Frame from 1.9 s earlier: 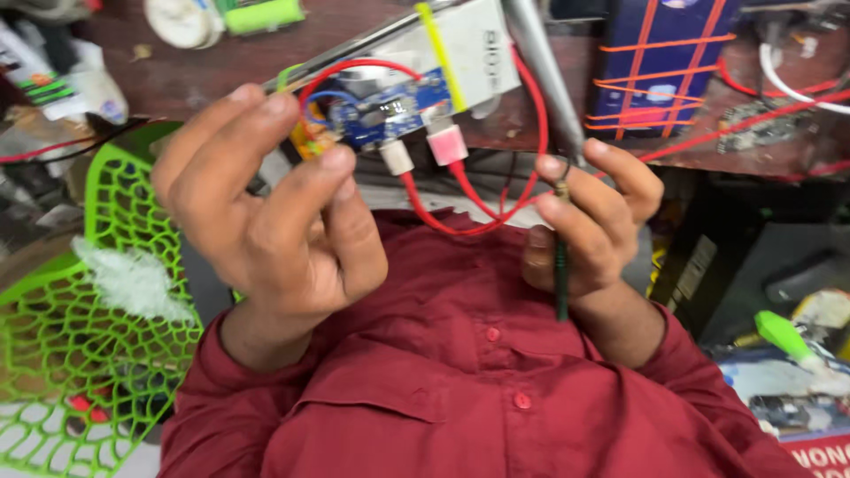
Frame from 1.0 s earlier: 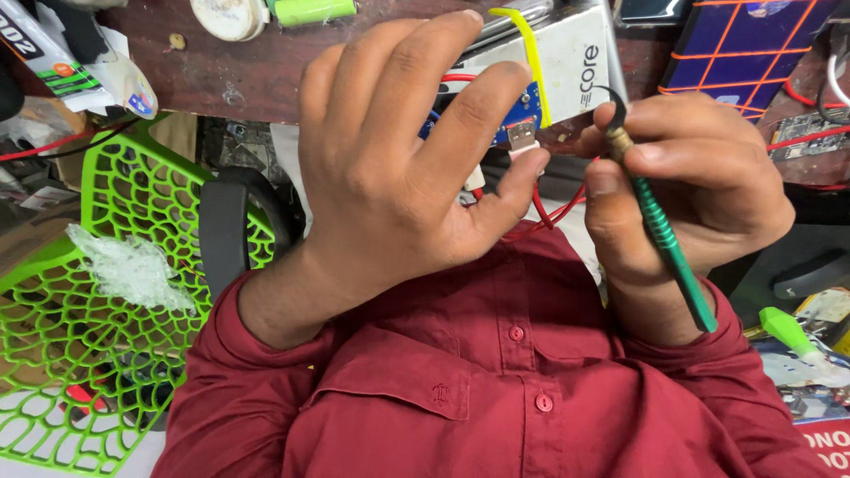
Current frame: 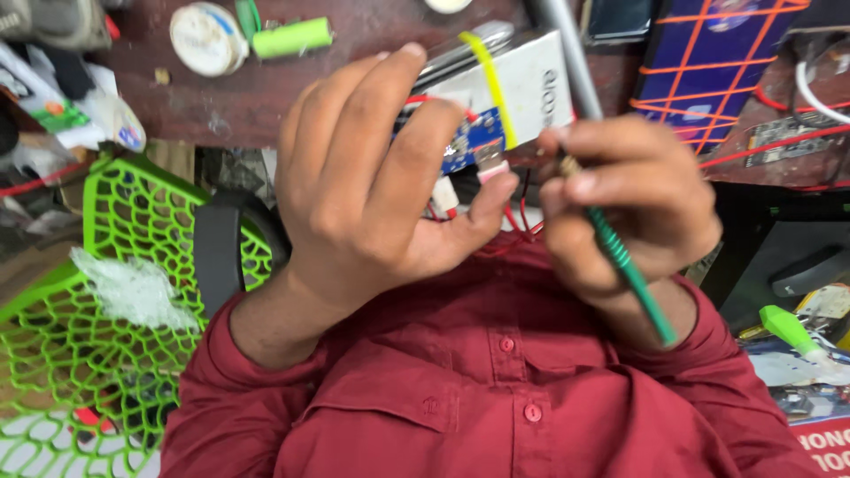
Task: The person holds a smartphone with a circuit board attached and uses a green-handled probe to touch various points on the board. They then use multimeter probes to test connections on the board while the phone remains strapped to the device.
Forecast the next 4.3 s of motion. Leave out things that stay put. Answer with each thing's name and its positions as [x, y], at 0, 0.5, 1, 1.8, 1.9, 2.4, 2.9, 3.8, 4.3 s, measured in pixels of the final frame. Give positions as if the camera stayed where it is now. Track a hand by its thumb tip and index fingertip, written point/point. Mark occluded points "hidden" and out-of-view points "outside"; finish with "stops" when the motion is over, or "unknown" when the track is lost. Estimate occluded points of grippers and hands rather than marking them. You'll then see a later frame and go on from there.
green-handled probe with hooked blade: [612, 246] [613, 384] [532, 290] [619, 205] [621, 212] [625, 220] [622, 222] [626, 225] [626, 229]
phone bundle with strapped-on blue circuit board: [467, 117] [431, 120] [451, 121] [461, 104] stops
left hand: [500, 164]/[439, 104] [409, 152]/[399, 122] [477, 192]/[418, 108] [507, 159]/[446, 97] [508, 157]/[449, 96] [508, 159]/[448, 95] [501, 158]/[449, 91] [507, 160]/[447, 94] [492, 155]/[449, 91]
right hand: [544, 185]/[570, 176] [489, 280]/[444, 267] [459, 239]/[491, 221] [550, 148]/[590, 129] [544, 152]/[581, 134] [533, 155]/[569, 150] [539, 164]/[567, 148] [538, 164]/[572, 151] [533, 178]/[556, 154]

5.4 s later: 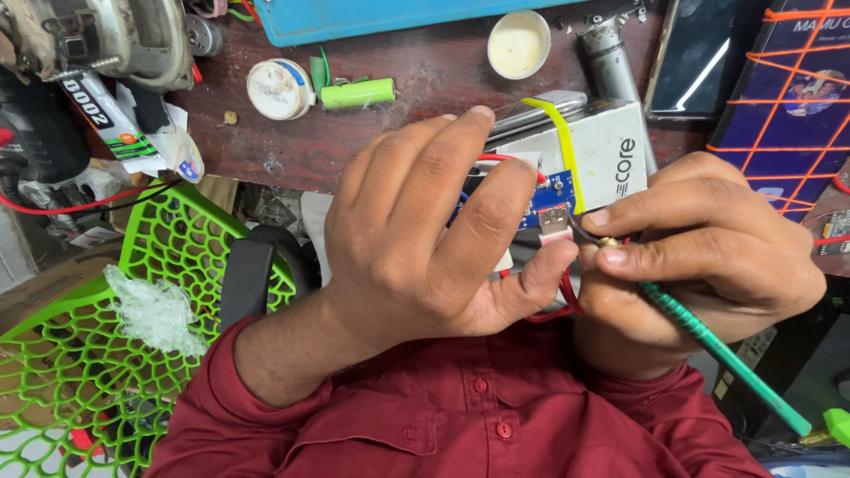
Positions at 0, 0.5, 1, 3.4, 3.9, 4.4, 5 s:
green-handled probe with hooked blade: [693, 327] [693, 323] [688, 324] hidden [719, 292] [703, 256] [690, 257]
phone bundle with strapped-on blue circuit board: [534, 173] [533, 170] [518, 180] [513, 206] [486, 201] [509, 171] [511, 174]
left hand: [567, 229]/[514, 164] [567, 226]/[513, 161] [559, 227]/[499, 165] [545, 240]/[504, 189] [399, 203]/[406, 175] [405, 181]/[402, 151] [412, 166]/[408, 141]
right hand: [573, 273]/[613, 239] [570, 264]/[611, 230] [570, 263]/[596, 253] outside [703, 232]/[728, 189] [708, 202]/[707, 162] [693, 201]/[706, 162]

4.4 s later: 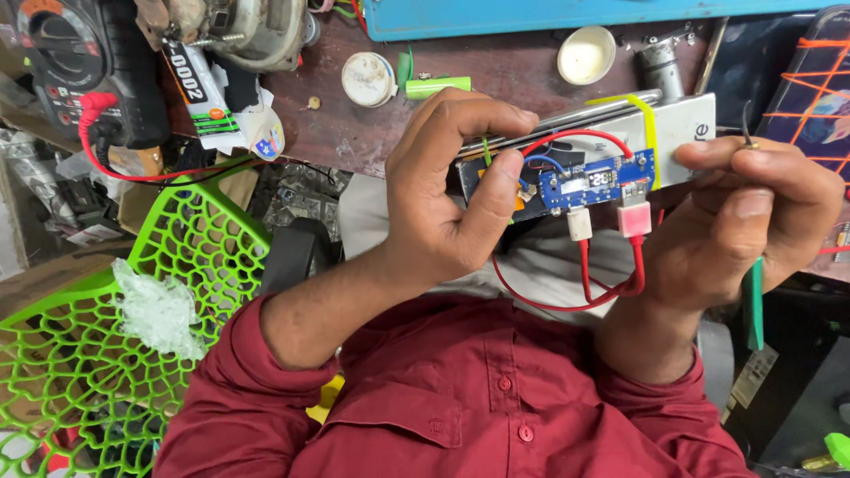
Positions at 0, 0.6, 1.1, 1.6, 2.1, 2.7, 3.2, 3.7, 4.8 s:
green-handled probe with hooked blade: [754, 246] [744, 245] [740, 245] [741, 246] [740, 244] [740, 246] [735, 249] [735, 250] [799, 407]
left hand: [506, 158]/[509, 129] [511, 146]/[511, 123] [516, 158]/[514, 132] [513, 151]/[514, 123] [513, 149]/[514, 128] [511, 152]/[515, 140] [510, 154]/[513, 146] [517, 141]/[514, 135] [526, 154]/[525, 136]
right hand: [762, 196]/[757, 164] [750, 194]/[758, 162] [744, 191]/[744, 169] [743, 190]/[742, 168] [739, 187]/[738, 165] [738, 186]/[737, 164] [733, 193]/[736, 163] [728, 191]/[725, 165] [794, 426]/[760, 354]

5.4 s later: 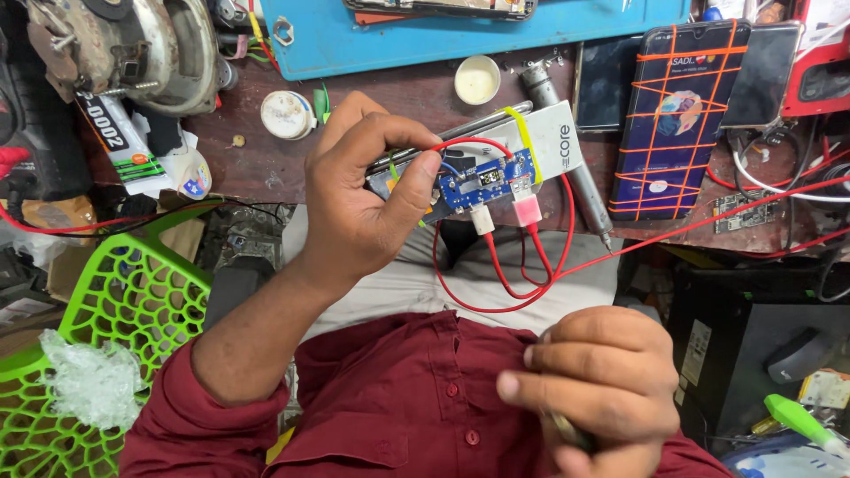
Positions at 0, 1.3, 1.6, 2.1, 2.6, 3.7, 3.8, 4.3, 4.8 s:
green-handled probe with hooked blade: [574, 433] [714, 311] [684, 268] [670, 239] [608, 270] [528, 308] stops
left hand: [430, 160]/[425, 145] [426, 158]/[424, 155] [429, 160]/[427, 152] [434, 168]/[429, 156] stops
right hand: [563, 448]/[535, 424] [754, 346]/[717, 268] [722, 305]/[709, 216] [679, 243]/[677, 183] [566, 222]/[594, 207] [485, 245]/[499, 253] stops

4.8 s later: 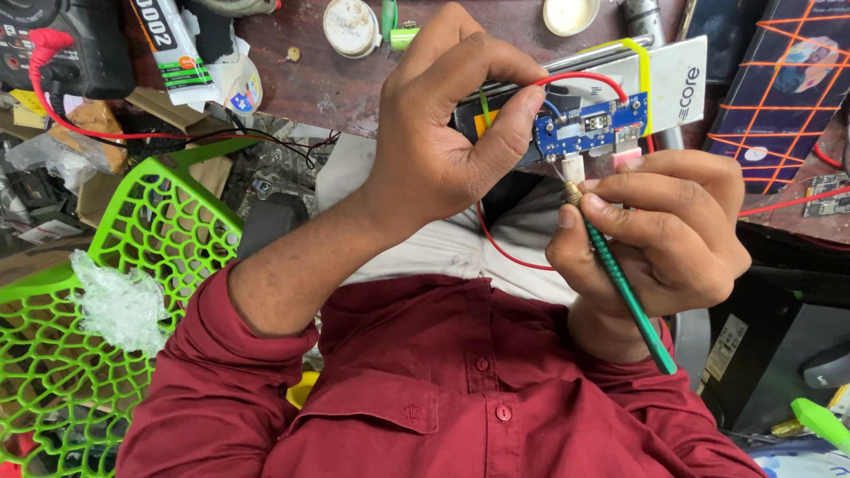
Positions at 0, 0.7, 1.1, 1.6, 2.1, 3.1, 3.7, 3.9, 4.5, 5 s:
green-handled probe with hooked blade: [611, 266] [608, 263] [607, 264] [604, 259] [609, 261] [610, 261] [607, 259] [608, 260] [603, 258] [640, 256]
right hand: [561, 194]/[588, 202] [561, 195]/[586, 202] [562, 195]/[584, 201] [562, 191]/[586, 197] [566, 191]/[587, 197] [566, 194]/[590, 203] [559, 193]/[586, 199] [563, 197]/[586, 201] [554, 194]/[581, 197] [599, 198]/[640, 200]

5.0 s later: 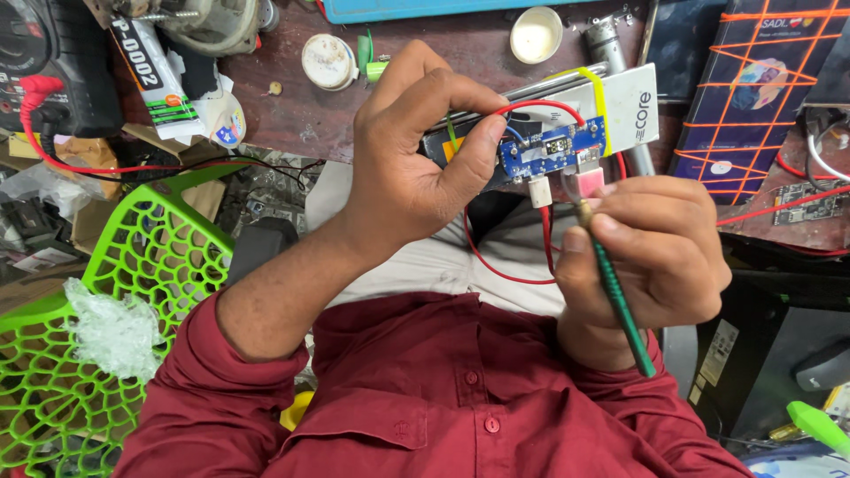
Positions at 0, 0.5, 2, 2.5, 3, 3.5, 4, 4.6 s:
green-handled probe with hooked blade: [610, 274] [677, 323] [685, 305] [678, 263] [659, 272] [657, 273] [660, 272] [674, 271]
right hand: [569, 217]/[607, 219] [660, 267]/[696, 282] [669, 258]/[709, 271] [635, 204]/[664, 200] [603, 195]/[633, 202] [602, 191]/[631, 201] [604, 190]/[632, 201] [616, 190]/[635, 204]

